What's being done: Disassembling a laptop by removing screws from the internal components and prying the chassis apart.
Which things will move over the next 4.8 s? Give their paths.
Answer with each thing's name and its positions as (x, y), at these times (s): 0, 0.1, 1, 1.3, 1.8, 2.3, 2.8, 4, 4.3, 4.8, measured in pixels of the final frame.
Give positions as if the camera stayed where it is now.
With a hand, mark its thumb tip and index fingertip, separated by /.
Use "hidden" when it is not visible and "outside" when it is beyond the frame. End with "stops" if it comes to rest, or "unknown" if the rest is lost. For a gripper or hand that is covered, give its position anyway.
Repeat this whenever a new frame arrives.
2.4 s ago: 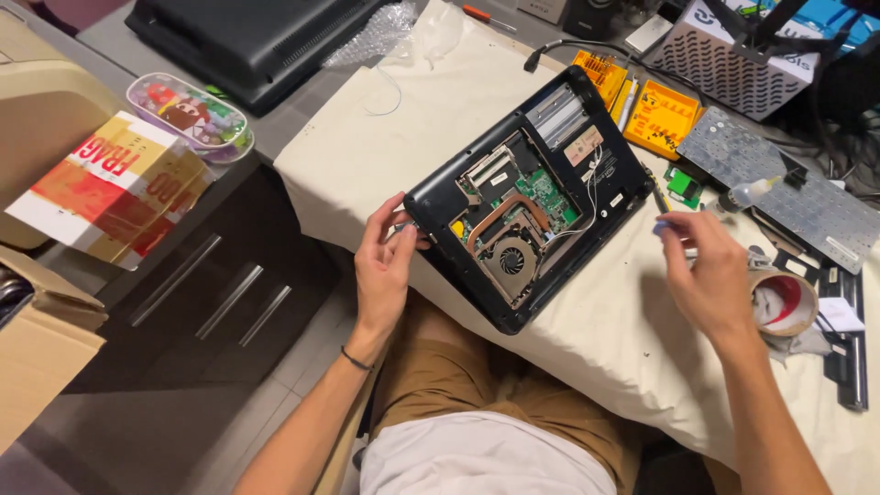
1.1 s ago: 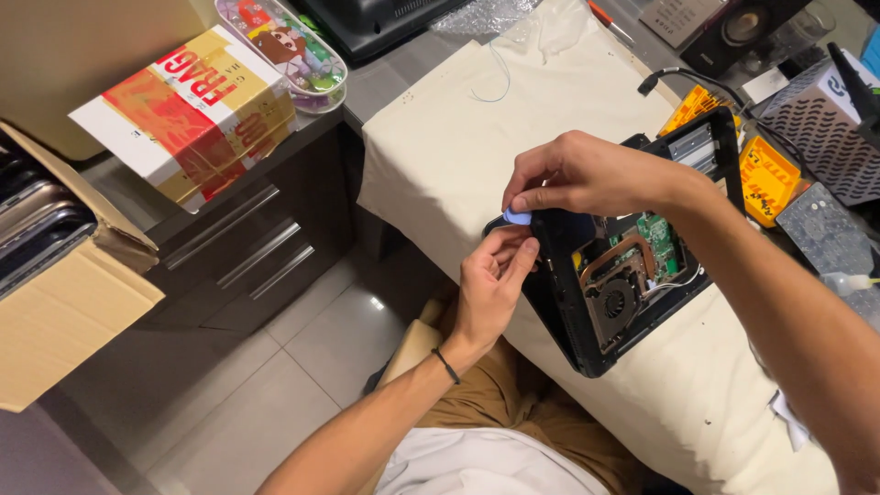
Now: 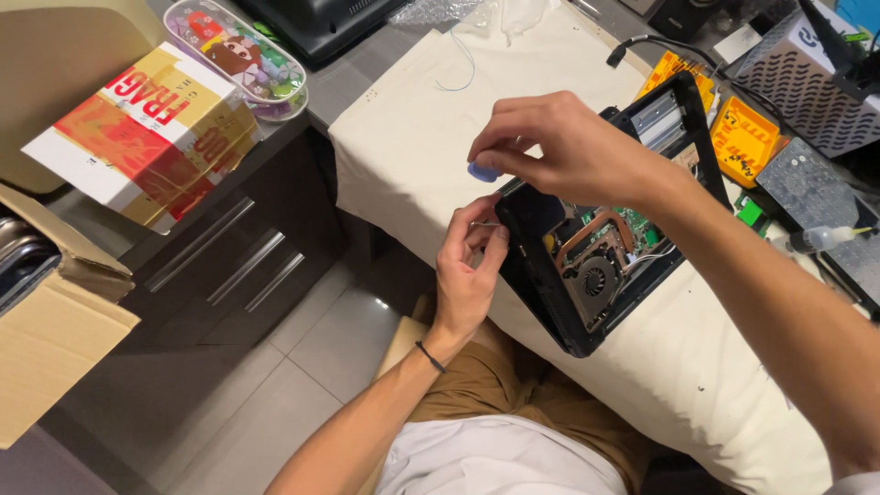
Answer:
black laptop: (615, 220) (619, 223) (624, 217) (624, 218) (628, 216) (627, 215) (628, 211) (630, 208) (632, 211) (653, 212)
blue plastic pry pick: (483, 170) (505, 167) (518, 320) (511, 311) (509, 297) (525, 321) (544, 336) (569, 353) (585, 365) (607, 364)
left hand: (502, 229)/(492, 200) (502, 228)/(498, 196) (489, 224)/(484, 193) (489, 222)/(484, 192) (492, 223)/(487, 193) (488, 226)/(483, 196) (492, 230)/(485, 200) (495, 230)/(486, 200) (498, 231)/(490, 201) (529, 232)/(501, 195)
right hand: (485, 160)/(474, 165) (513, 157)/(501, 154) (530, 332)/(514, 326) (525, 321)/(511, 314) (524, 307)/(512, 303) (541, 334)/(528, 329) (561, 348)/(549, 342) (601, 362)/(619, 348) (611, 371)/(592, 365) (647, 374)/(622, 371)

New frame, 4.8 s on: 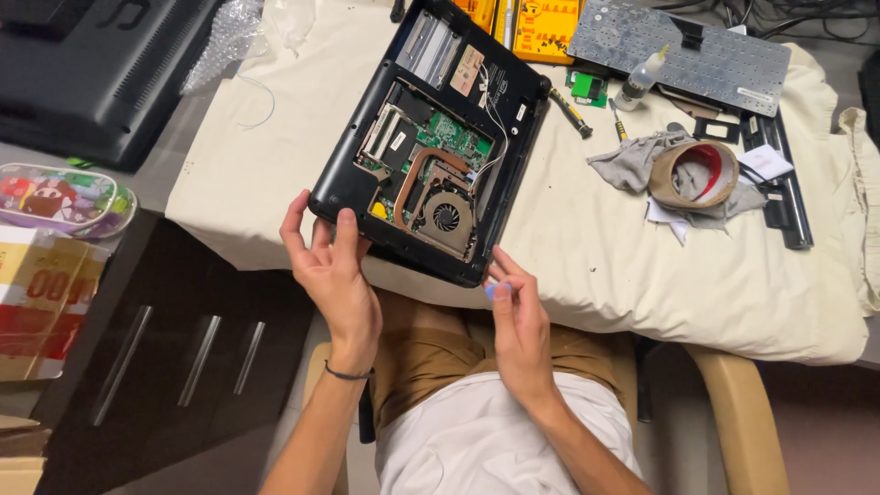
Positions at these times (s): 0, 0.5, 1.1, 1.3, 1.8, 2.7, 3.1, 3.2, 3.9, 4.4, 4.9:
black laptop: (435, 142) (405, 125) (383, 129) stops
blue plastic pry pick: (496, 290) (442, 290) (436, 273) (506, 207) (509, 185) stops
left hand: (344, 215)/(304, 196) (289, 158)/(255, 136) (229, 128)/(229, 123) (227, 123)/(234, 126) (208, 121)/(230, 119) (207, 125)/(229, 118) (209, 125)/(230, 119) (209, 124)/(230, 119) (209, 123)/(229, 118) (210, 122)/(229, 118) (205, 127)/(229, 119)
right hand: (505, 285)/(493, 292) (454, 281)/(445, 293) (434, 262)/(430, 266) (494, 208)/(496, 211) (520, 130)/(531, 105) (521, 145)/(535, 123) stops

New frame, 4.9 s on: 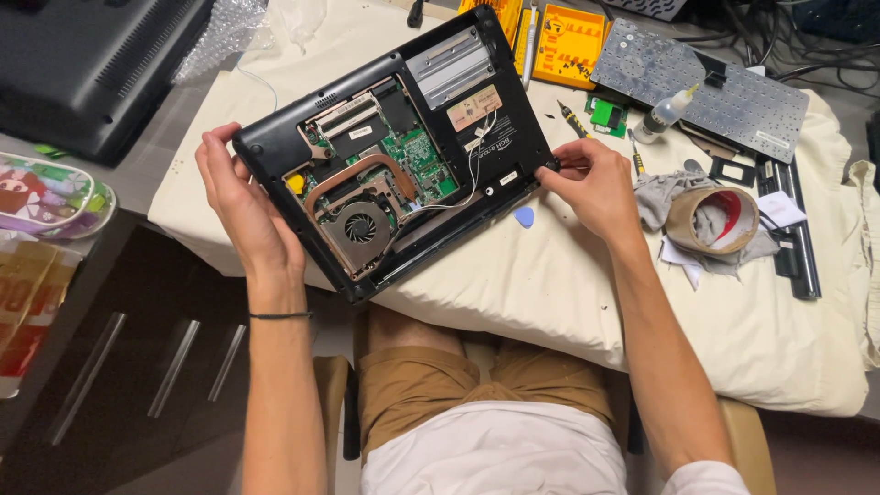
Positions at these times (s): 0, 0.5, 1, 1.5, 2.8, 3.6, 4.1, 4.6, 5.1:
black laptop: (393, 154) (394, 153) (393, 154) (393, 153) (365, 147) (393, 148) (395, 150) stops
left hand: (205, 142)/(232, 131) (195, 143)/(232, 127) (193, 144)/(233, 126) (195, 142)/(232, 127) (138, 156)/(177, 128) (195, 141)/(228, 122) (210, 141)/(235, 124) (197, 149)/(236, 121) (244, 143)/(242, 124)
right hand: (533, 176)/(556, 158) (531, 175)/(556, 157) (533, 175)/(556, 157) (534, 178)/(553, 158) (522, 183)/(542, 160) (538, 174)/(555, 153) (544, 172)/(557, 157) (543, 174)/(558, 157) (525, 232)/(531, 224)

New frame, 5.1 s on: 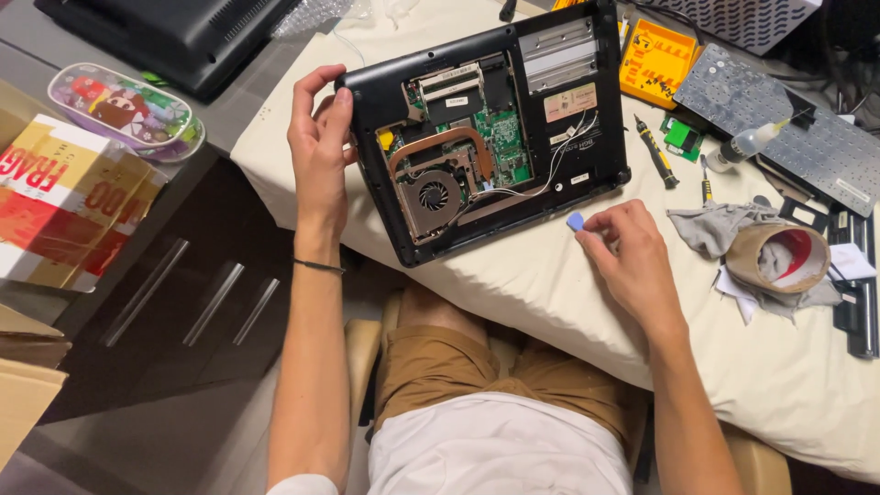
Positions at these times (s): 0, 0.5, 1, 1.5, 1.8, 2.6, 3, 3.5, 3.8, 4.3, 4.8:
black laptop: (481, 132) (481, 133) (480, 132) (483, 132) (486, 132) (499, 136) (509, 120) (518, 136) (526, 135) (530, 150) (492, 113)
blue plastic pry pick: (575, 220) (574, 221) (578, 220) (580, 220) (580, 220) (595, 216) hidden hidden hidden hidden hidden
left hand: (347, 94)/(346, 78) (355, 95)/(345, 76) (352, 94)/(343, 74) (354, 90)/(346, 73) (351, 82)/(345, 62) (346, 112)/(344, 78) (342, 79)/(348, 39) (327, 114)/(330, 76) (362, 168)/(366, 133) (395, 228)/(393, 200) (354, 182)/(340, 152)
right hand: (581, 234)/(588, 227) (572, 230)/(580, 221) (571, 230)/(583, 213) (610, 184)/(635, 152) (606, 184)/(627, 163) (590, 225)/(597, 211) (647, 211)/(654, 200) (621, 173)/(644, 131) (623, 156)/(645, 120) (616, 143)/(633, 106) (590, 123)/(592, 87)

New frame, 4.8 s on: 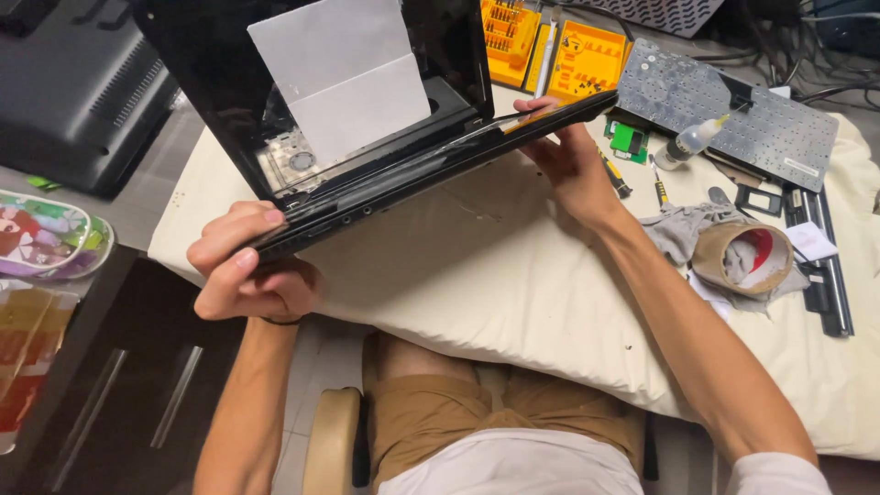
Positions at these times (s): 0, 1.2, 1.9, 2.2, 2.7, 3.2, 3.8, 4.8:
black laptop: (419, 172) (445, 200) (433, 202) (436, 204) (444, 201) (441, 199) (450, 231) (453, 261)
left hand: (271, 300)/(248, 268) (296, 308)/(265, 294) (290, 300)/(275, 305) (301, 316)/(275, 308) (296, 306)/(270, 296) (297, 297)/(267, 293) (325, 329)/(316, 344) (354, 374)/(391, 362)
right hand: (529, 149)/(524, 114) (538, 176)/(542, 168) (591, 146)/(572, 144) (556, 153)/(541, 142) (485, 257)/(471, 231) (496, 227)/(495, 219) (489, 293)/(466, 274) (545, 303)/(540, 287)

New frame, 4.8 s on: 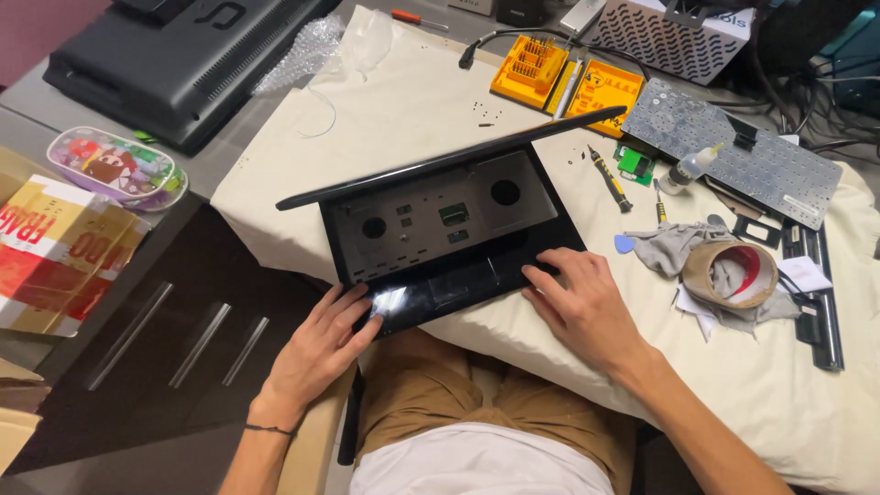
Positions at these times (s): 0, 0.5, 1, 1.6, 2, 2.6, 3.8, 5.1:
left hand: (350, 323)/(383, 315) (386, 268)/(384, 249) (405, 109)/(350, 135) (385, 73)/(328, 100) (395, 107)/(336, 133) (385, 68)/(328, 99) (334, 7)/(312, 32) unknown
right hand: (529, 289)/(526, 272) (470, 305)/(455, 296) (459, 309)/(439, 301) (449, 313)/(439, 296) (474, 193)/(498, 152) (467, 195)/(494, 147) (463, 191)/(492, 154) (501, 180)/(513, 149)

